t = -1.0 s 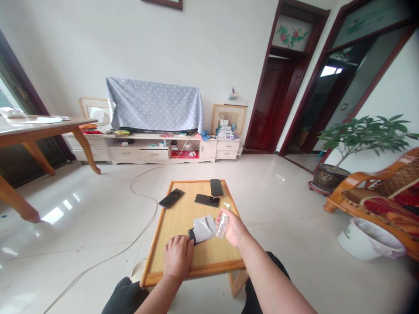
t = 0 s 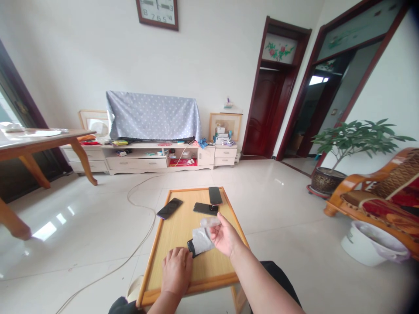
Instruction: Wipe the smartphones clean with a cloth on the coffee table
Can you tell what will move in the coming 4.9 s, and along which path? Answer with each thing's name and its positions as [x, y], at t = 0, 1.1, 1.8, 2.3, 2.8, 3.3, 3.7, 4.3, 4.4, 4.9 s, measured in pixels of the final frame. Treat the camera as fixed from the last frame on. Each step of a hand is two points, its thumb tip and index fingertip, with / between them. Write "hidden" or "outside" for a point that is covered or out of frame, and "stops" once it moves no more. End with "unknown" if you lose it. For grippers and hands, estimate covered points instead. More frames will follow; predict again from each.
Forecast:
small clear pump bottle: [211, 222] [212, 224] [211, 231] [212, 231] [215, 233] [220, 244] [241, 223] [272, 205] [272, 202] [276, 184]
right hand: [218, 214]/[215, 221] [217, 215]/[214, 223] [214, 221]/[212, 227] [214, 221]/[212, 227] [216, 223]/[214, 229] [223, 222]/[216, 233] [242, 213]/[241, 214] [267, 199]/[267, 199] [269, 197]/[270, 197] [275, 175]/[280, 185]

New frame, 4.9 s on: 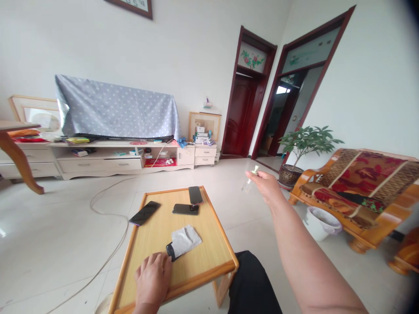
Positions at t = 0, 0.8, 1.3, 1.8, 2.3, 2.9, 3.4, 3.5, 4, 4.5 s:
small clear pump bottle: [249, 181] [245, 179] [208, 223] [187, 204] [178, 198] [181, 200] [179, 202] [179, 202] [182, 204] [196, 234]
left hand: [169, 258]/[169, 259] [168, 259]/[168, 259] [202, 250]/[196, 230] [196, 215]/[194, 207] [190, 207]/[187, 201] [179, 204]/[187, 201] [178, 206]/[189, 205] [178, 206]/[189, 205] [183, 210]/[188, 209] [202, 243]/[200, 236]
right hand: [248, 172]/[253, 181] [243, 177]/[245, 172] [207, 214]/[210, 212] [209, 239]/[212, 228] [208, 259]/[208, 242] [201, 234]/[198, 215] [196, 236]/[187, 217] [198, 235]/[188, 215] [198, 232]/[191, 220] [194, 229]/[193, 219]

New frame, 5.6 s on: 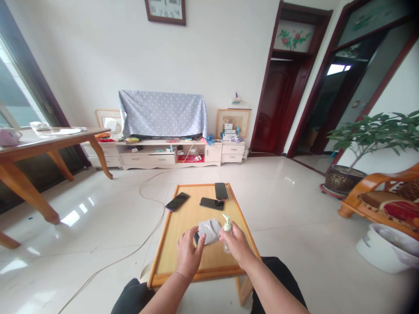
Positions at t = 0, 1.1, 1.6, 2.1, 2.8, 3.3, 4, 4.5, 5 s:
left hand: [204, 235]/[200, 230] [198, 242]/[196, 239] stops
right hand: [221, 229]/[222, 228] [226, 216]/[223, 233] [222, 221]/[221, 237] [222, 220]/[222, 235] [222, 218]/[221, 233] [217, 218]/[217, 234] [221, 218]/[221, 232] stops

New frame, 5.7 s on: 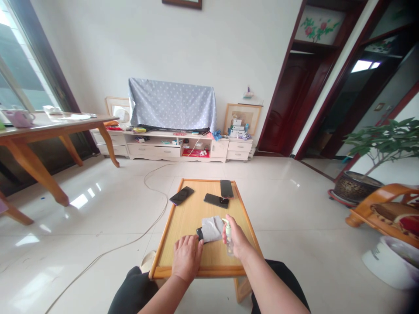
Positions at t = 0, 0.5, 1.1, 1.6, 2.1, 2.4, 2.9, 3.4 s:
small clear pump bottle: [229, 237] [229, 239] [230, 236] [230, 238] [226, 238] [219, 235] [216, 228] [214, 227]
left hand: [202, 243]/[200, 240] [202, 243]/[201, 240] [202, 243]/[201, 240] [201, 243]/[200, 240] [201, 243]/[200, 239] [201, 243]/[200, 239] [217, 240]/[212, 231] [217, 234]/[219, 231]
right hand: [228, 218]/[226, 233] [227, 219]/[225, 234] [230, 218]/[228, 233] [229, 218]/[227, 233] [228, 216]/[222, 229] [220, 222]/[217, 223] [214, 220]/[215, 221] [215, 227]/[214, 225]

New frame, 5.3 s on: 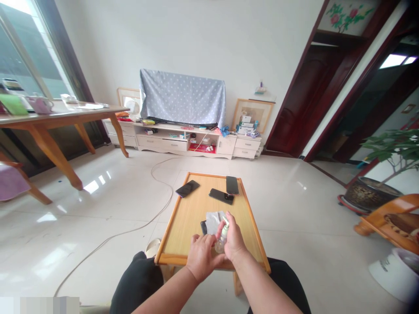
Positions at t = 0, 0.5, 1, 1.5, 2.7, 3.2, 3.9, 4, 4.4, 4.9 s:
small clear pump bottle: [223, 236] [228, 233] [230, 233] [234, 233] [231, 225] [220, 193] [201, 173] [199, 171] [199, 171] [201, 174]
left hand: [223, 251]/[216, 247] [212, 241]/[210, 244] [212, 239]/[211, 241] [212, 238]/[211, 240] [204, 231]/[209, 224] [197, 218]/[198, 213] [195, 216]/[195, 209] [195, 216]/[195, 209] [195, 216]/[195, 209] [195, 210]/[196, 206]

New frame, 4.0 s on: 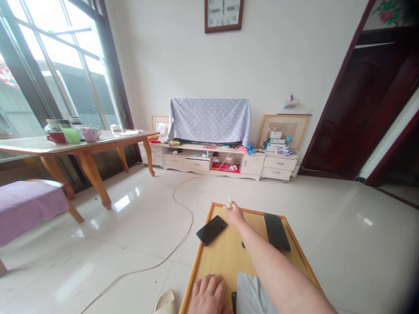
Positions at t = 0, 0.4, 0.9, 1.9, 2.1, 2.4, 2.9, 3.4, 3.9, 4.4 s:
light grey cleaning cloth: [251, 296] [251, 296] [251, 296] [260, 307] [265, 310] [261, 307] [280, 304] [268, 300] [259, 305] [259, 303]
black smartphone with white label: [246, 302] [246, 302] [246, 302] [246, 302] [246, 302] [246, 302] [255, 303] stops
left hand: [229, 306]/[227, 287] [228, 305]/[228, 286] [231, 304]/[232, 290] outside outside outside outside outside outside outside
right hand: [225, 206]/[226, 204] [225, 209]/[228, 206] [254, 226]/[252, 223] outside outside outside outside outside outside outside

